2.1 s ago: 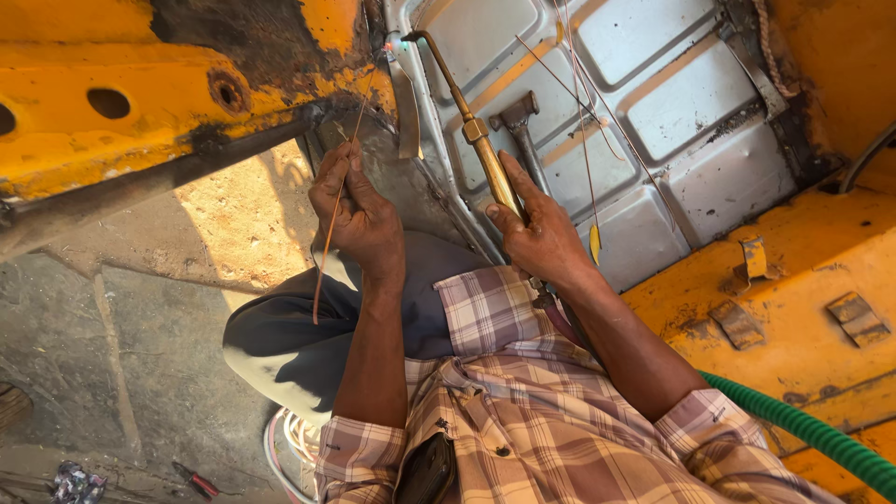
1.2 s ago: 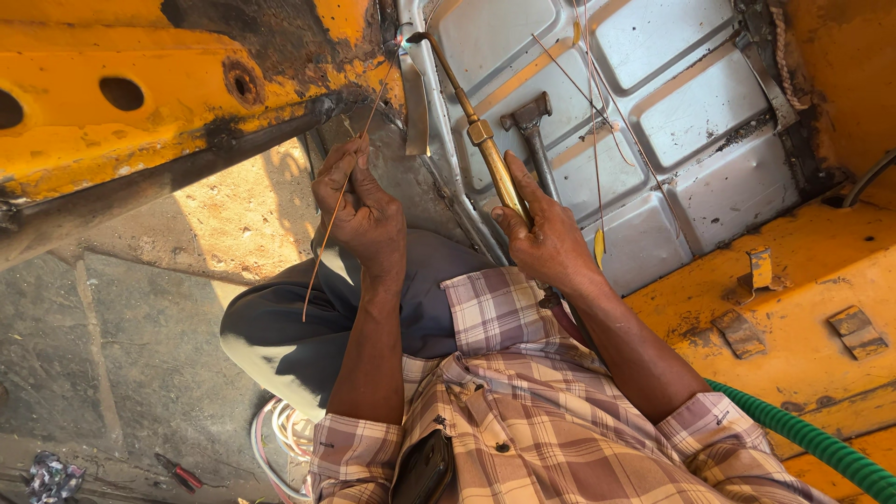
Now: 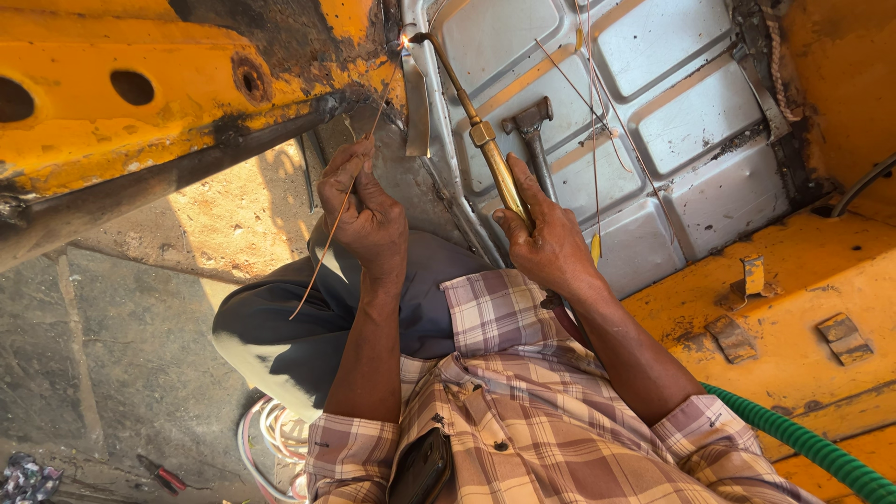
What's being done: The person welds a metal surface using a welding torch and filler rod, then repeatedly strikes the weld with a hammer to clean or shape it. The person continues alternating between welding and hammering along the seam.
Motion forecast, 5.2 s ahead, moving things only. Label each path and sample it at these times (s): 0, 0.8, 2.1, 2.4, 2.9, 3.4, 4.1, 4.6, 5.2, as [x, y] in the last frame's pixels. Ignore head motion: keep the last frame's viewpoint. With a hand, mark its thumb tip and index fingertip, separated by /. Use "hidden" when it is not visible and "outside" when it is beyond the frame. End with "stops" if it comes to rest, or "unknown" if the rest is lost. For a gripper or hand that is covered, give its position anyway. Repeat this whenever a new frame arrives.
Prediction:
thin copper filler rod: [350, 189] [351, 191] [346, 190] [344, 188] [343, 191] [346, 189] [343, 198] [346, 207] [349, 209]
left hand: [369, 160]/[362, 161] [368, 163]/[360, 161] [364, 165]/[356, 166] [364, 164]/[353, 164] [363, 165]/[354, 165] [363, 164]/[354, 164] [362, 166]/[352, 166] [360, 175]/[354, 178] [362, 181]/[353, 181]

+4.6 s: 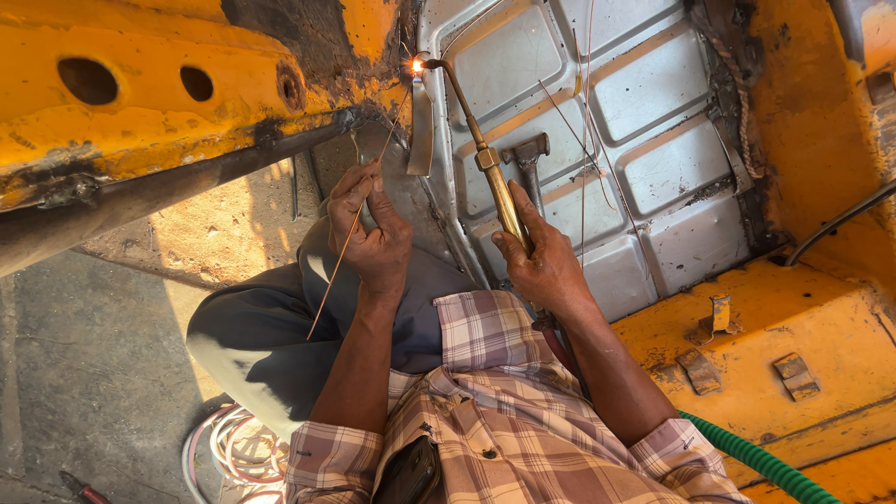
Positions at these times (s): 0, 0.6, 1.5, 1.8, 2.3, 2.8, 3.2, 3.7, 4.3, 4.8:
brass gas welding torch: [489, 164] [488, 166] [486, 169] [486, 169] [507, 163] [407, 354] [388, 371] [557, 211] [493, 182] [476, 172]
thin copper filler rod: [360, 210] [361, 212] [362, 214] [363, 213] [361, 235] [376, 403] [380, 453] [175, 315] [185, 307] [281, 294]
left hand: [377, 181]/[371, 184] [377, 188]/[370, 186] [376, 190]/[370, 193] [376, 193]/[369, 195] [385, 203]/[374, 200] [443, 387]/[402, 346] [415, 388]/[388, 385] [195, 315]/[195, 314] [194, 289]/[188, 284] [298, 262]/[282, 271]
right hand: [502, 239]/[517, 189] [499, 240]/[517, 190] [497, 239]/[513, 189] [500, 241]/[515, 193] [514, 247]/[528, 186] [472, 403]/[446, 339] [447, 429]/[417, 346] [555, 284]/[572, 232] [503, 237]/[510, 187] [482, 234]/[493, 187]

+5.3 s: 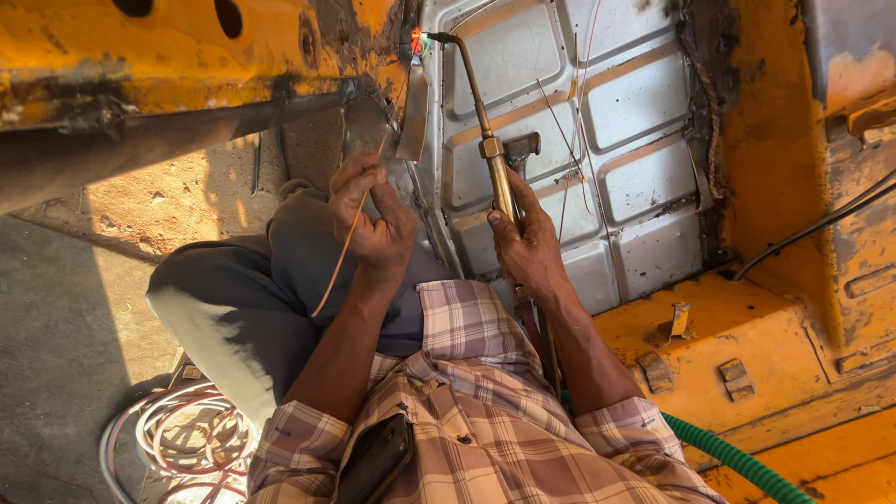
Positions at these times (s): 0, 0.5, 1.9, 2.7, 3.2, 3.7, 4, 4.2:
brass gas welding torch: [493, 153] [482, 277] [321, 385] [345, 372] [457, 302] [576, 192] [521, 152] [514, 152]
thin copper filler rod: [361, 204] [412, 257] [291, 369] [314, 357] [398, 308] [463, 229] [364, 204] [381, 186]
dark metal hammer: [518, 168] [518, 168] [474, 93] [489, 96] [534, 147] stops
left hand: [382, 173]/[370, 171] [498, 306]/[460, 275] [357, 364]/[327, 373] [375, 357]/[344, 366] [491, 311]/[458, 307] [481, 236]/[482, 213] [401, 187]/[395, 176] [400, 176]/[392, 167]
right hand: [490, 214]/[505, 169] [511, 342]/[513, 275] [483, 133]/[485, 97] [489, 136]/[495, 100] [524, 338]/[507, 290] [564, 228]/[582, 231] [517, 186]/[534, 187] [509, 185]/[528, 185]

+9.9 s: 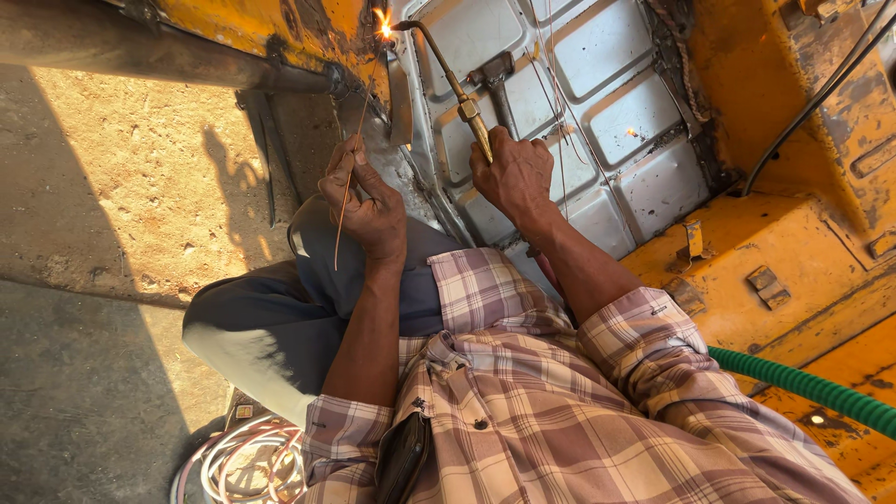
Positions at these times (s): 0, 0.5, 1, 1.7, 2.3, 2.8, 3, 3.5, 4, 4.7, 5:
brass gas welding torch: [470, 115] [474, 118] [486, 126] [469, 114] stops

